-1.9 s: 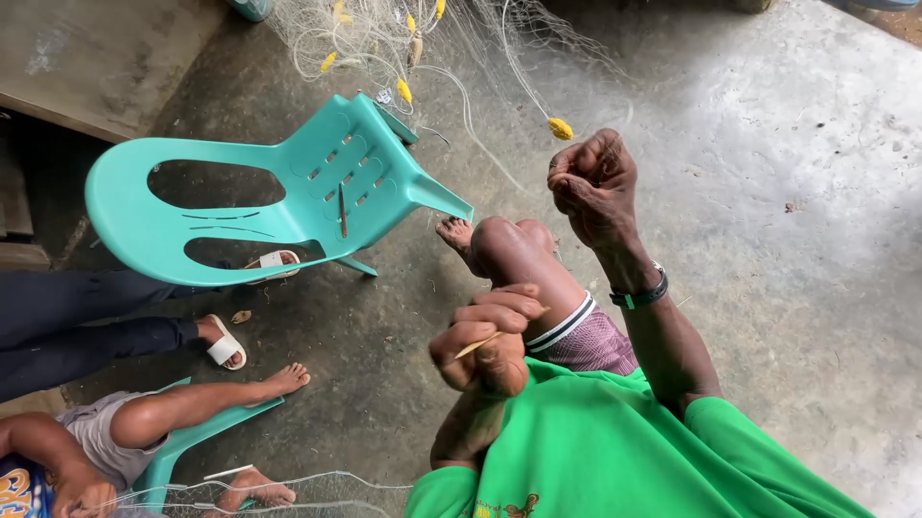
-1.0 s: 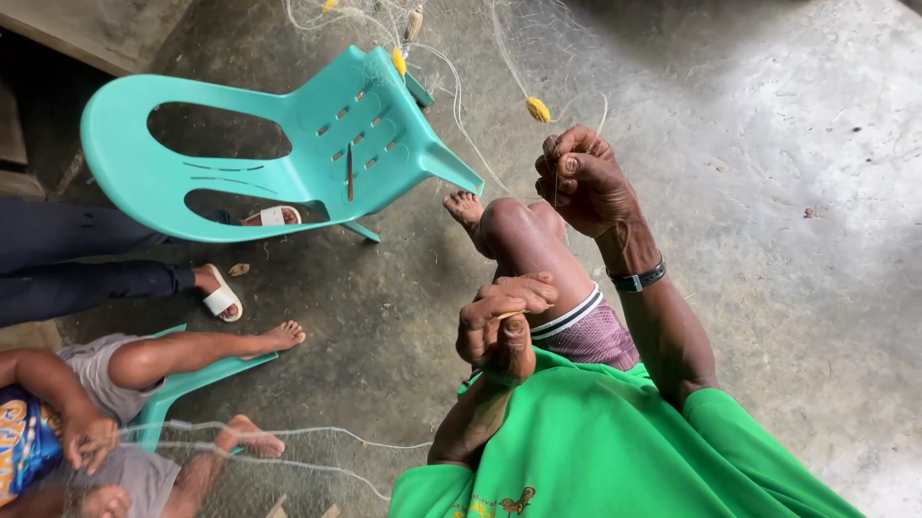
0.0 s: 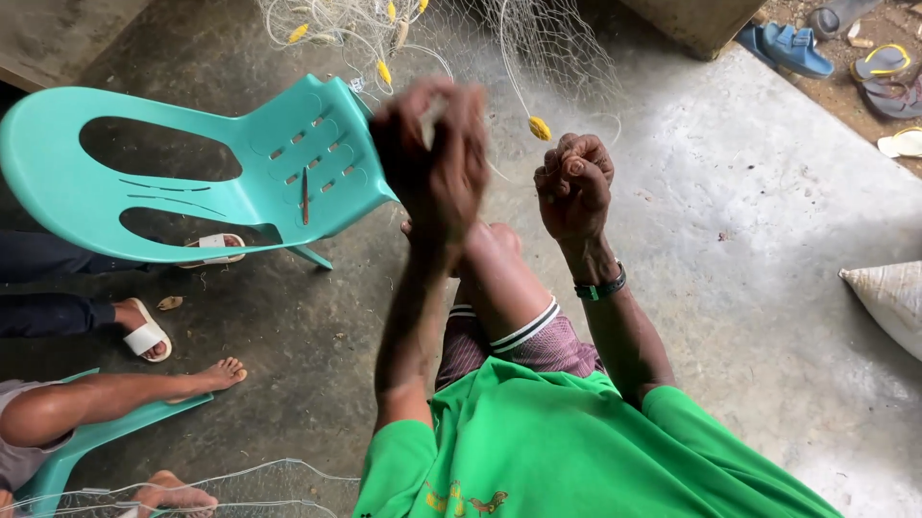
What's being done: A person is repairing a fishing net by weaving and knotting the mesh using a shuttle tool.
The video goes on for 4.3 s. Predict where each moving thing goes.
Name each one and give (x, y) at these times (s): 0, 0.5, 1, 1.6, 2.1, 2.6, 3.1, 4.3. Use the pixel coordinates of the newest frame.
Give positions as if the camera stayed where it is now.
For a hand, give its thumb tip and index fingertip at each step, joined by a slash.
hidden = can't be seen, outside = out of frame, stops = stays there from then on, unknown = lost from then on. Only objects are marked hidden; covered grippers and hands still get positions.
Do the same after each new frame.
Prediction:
wooden netting shuttle: (524, 211) (542, 162) (553, 175) (505, 162) (527, 161) (523, 232) (520, 289) (545, 174)
fishing net with yellow floats: (521, 65) (507, 63) (504, 56) (504, 58) (498, 57) (497, 57) (501, 65) (530, 66)
left hand: (477, 114)/(472, 82) (533, 170)/(534, 160) (553, 176)/(558, 149) (501, 171)/(504, 155) (515, 166)/(522, 153) (533, 166)/(535, 149) (501, 265)/(518, 263) (546, 172)/(548, 170)
right hand: (564, 162)/(571, 164) (566, 168)/(565, 169) (539, 160)/(543, 161) (550, 156)/(552, 161) (545, 166)/(550, 171) (522, 165)/(532, 169) (523, 184)/(532, 185) (602, 176)/(596, 175)

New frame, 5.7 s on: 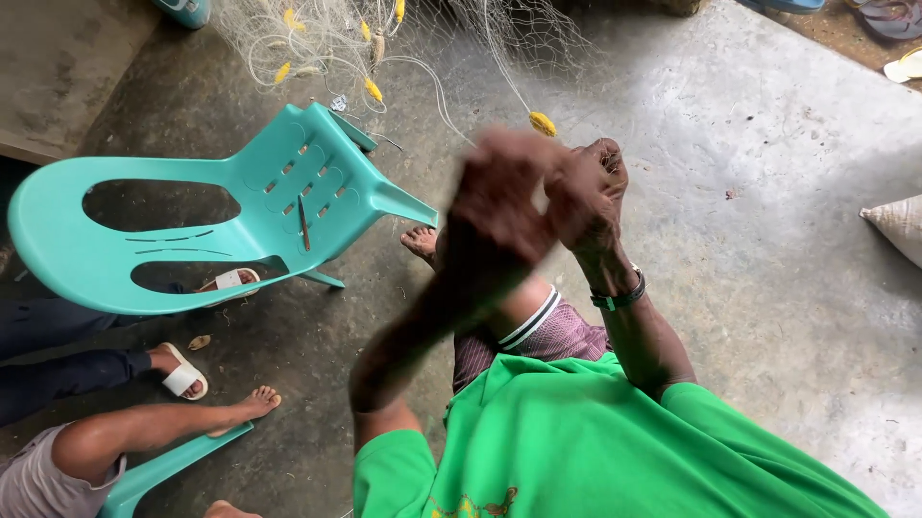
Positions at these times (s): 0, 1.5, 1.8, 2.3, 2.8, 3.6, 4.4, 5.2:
wooden netting shuttle: hidden (607, 335) (563, 329) (580, 271) (603, 187) (463, 167) (496, 186) (505, 181)
fishing net with yellow floats: (511, 55) (496, 70) (488, 80) (495, 78) (499, 74) (505, 68) (492, 63) (487, 70)
left hand: (571, 182)/(555, 156) (597, 326)/(589, 314) (557, 328)/(567, 312) (511, 303)/(523, 292) (576, 197)/(600, 199) (487, 161)/(486, 163) (509, 187)/(517, 185) (515, 191)/(520, 190)
right hand: (563, 178)/(581, 166) (540, 193)/(572, 177) (542, 197)/(566, 180) (534, 185)/(563, 177) (545, 177)/(566, 172) (563, 163)/(574, 148) (555, 171)/(565, 156) (551, 176)/(559, 159)

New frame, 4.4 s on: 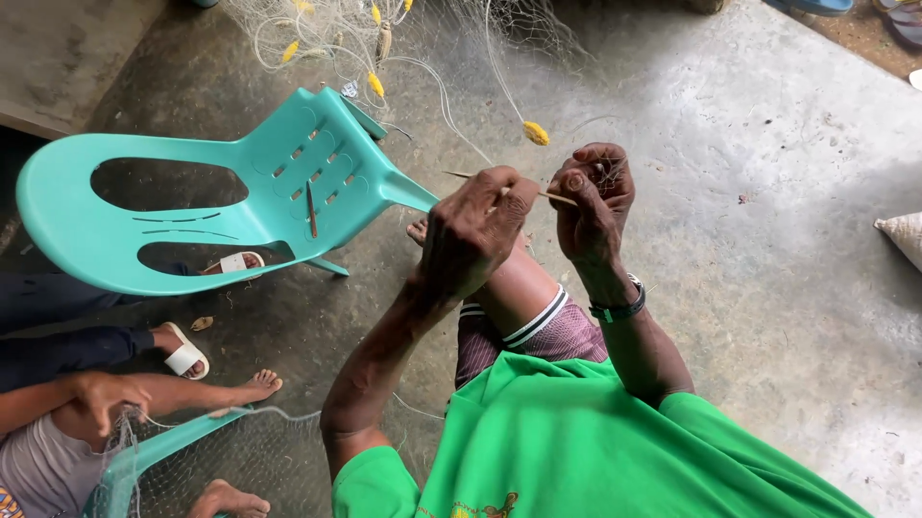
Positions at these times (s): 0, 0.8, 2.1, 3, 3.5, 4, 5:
wooden netting shuttle: (511, 187) (521, 182) (528, 200) (478, 299) (499, 277) (514, 261) hidden
fishing net with yellow floats: (511, 58) (506, 65) (510, 79) (505, 85) (480, 92) (451, 109) outside
left hand: (525, 189)/(533, 187) (531, 193)/(536, 192) (525, 205)/(526, 193) (482, 305)/(487, 295) (525, 295)/(543, 297) (510, 275)/(513, 264) (312, 213)/(304, 214)
right hand: (571, 172)/(581, 157) (567, 178)/(575, 160) (575, 186)/(583, 167) (551, 203)/(567, 170) (518, 214)/(531, 170) (513, 169)/(518, 170) (596, 88)/(582, 92)

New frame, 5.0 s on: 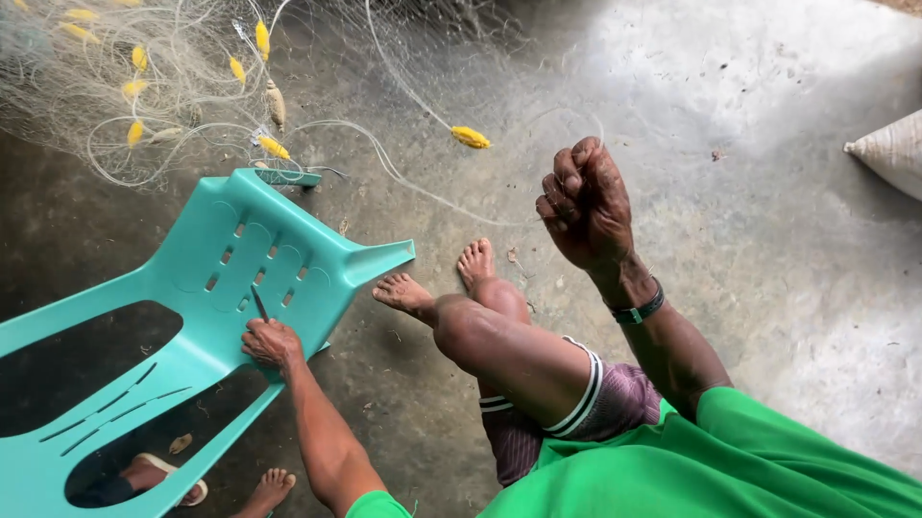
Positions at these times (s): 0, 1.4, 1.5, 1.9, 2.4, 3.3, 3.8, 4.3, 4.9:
wooden netting shuttle: hidden hidden hidden (523, 214) (554, 208) (460, 222) (500, 218) (539, 213) (647, 292)
small dark knife: (261, 307) (612, 352) (612, 343) (633, 362) (654, 381) (722, 336) (730, 320) (725, 403) (693, 334)
fishing net with yellow floats: (403, 72) (598, 140) (591, 132) (536, 114) (503, 97) (570, 150) (551, 164) (525, 180) (577, 267)
left hand: (270, 315)/(260, 320) (636, 293)/(620, 283) (644, 315)/(607, 266) (598, 321)/(596, 306) (615, 352)/(608, 353) (733, 311)/(680, 299) (691, 313)/(676, 308) (706, 366)/(659, 374) (684, 322)/(710, 329)
right hand: (599, 153)/(583, 162) (734, 234)/(707, 235) (727, 228)/(704, 228) (746, 205)/(724, 214) (767, 177)/(753, 193) (766, 250)/(737, 240) (751, 248)/(727, 246) (744, 234)/(723, 234) (831, 382)/(784, 338)

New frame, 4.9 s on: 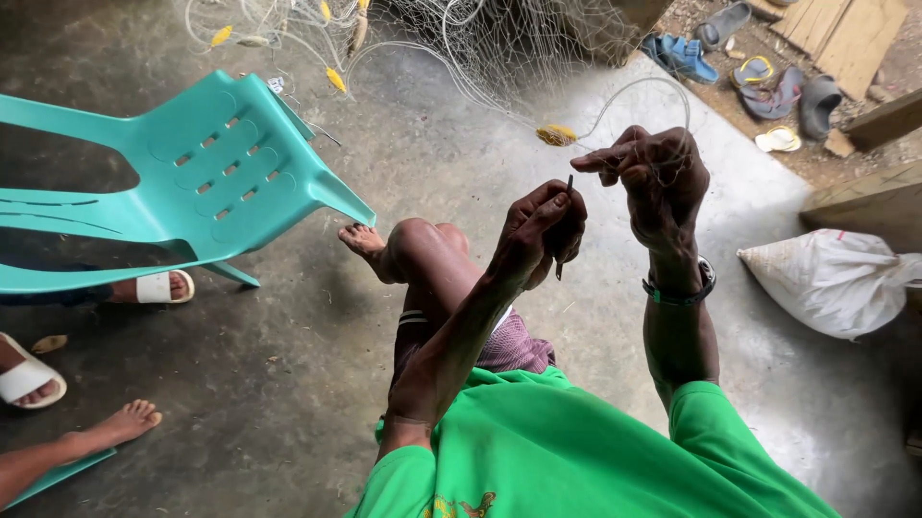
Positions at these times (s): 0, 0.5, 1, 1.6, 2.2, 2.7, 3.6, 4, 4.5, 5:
wooden netting shuttle: (559, 268) (481, 163) hidden hidden hidden (274, 172) (261, 164) (274, 175) stops
small dark knife: (568, 191) (561, 177) (570, 174) (533, 205) (341, 197) (253, 193) stops
fishing net with yellow floats: (497, 65) (494, 69) (506, 61) (455, 48) (477, 14) outside (490, 6) (487, 11) (402, 52) (451, 32)
left hand: (566, 195)/(583, 206) (572, 194)/(568, 184) (559, 171)/(552, 198) (529, 201)/(514, 228) (223, 168)/(239, 184) (273, 184)/(277, 203) (289, 146)/(286, 151) (459, 37)/(477, 28) (455, 200)/(469, 192) (379, 211)/(390, 203)
right hand: (631, 170)/(619, 177) (643, 165)/(632, 167) (571, 182)/(608, 163) (541, 139)/(549, 128) (631, 95)/(639, 84) (652, 99)/(650, 85) (686, 114)/(688, 93) (745, 130)/(746, 111) (721, 73)/(757, 86) (690, 109)/(693, 112)

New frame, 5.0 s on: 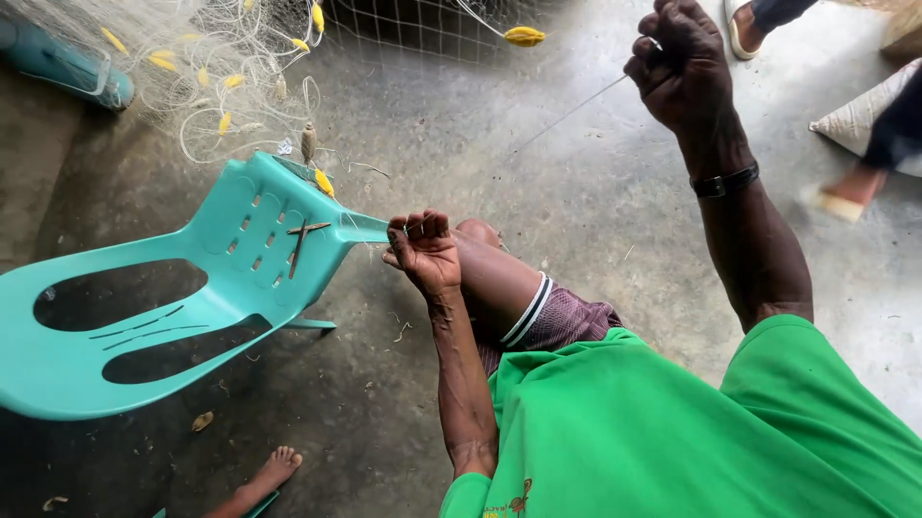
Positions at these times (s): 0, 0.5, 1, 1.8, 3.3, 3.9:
wooden netting shuttle: (308, 229) (308, 229) (308, 229) (308, 229) (512, 271) (485, 309)
fishing net with yellow floats: (389, 43) (402, 48) (443, 81) (423, 122) (410, 170) (399, 204)
left hand: (395, 231)/(402, 220) (384, 247)/(391, 235) (506, 178)/(512, 149) (413, 233)/(425, 225) (504, 282)/(503, 275) (482, 317)/(474, 299)
right hand: (662, 8)/(668, 10) (629, 35)/(627, 34) (596, 118)/(590, 113) (570, 132)/(562, 124) (561, 246)/(555, 237) (520, 304)/(526, 287)

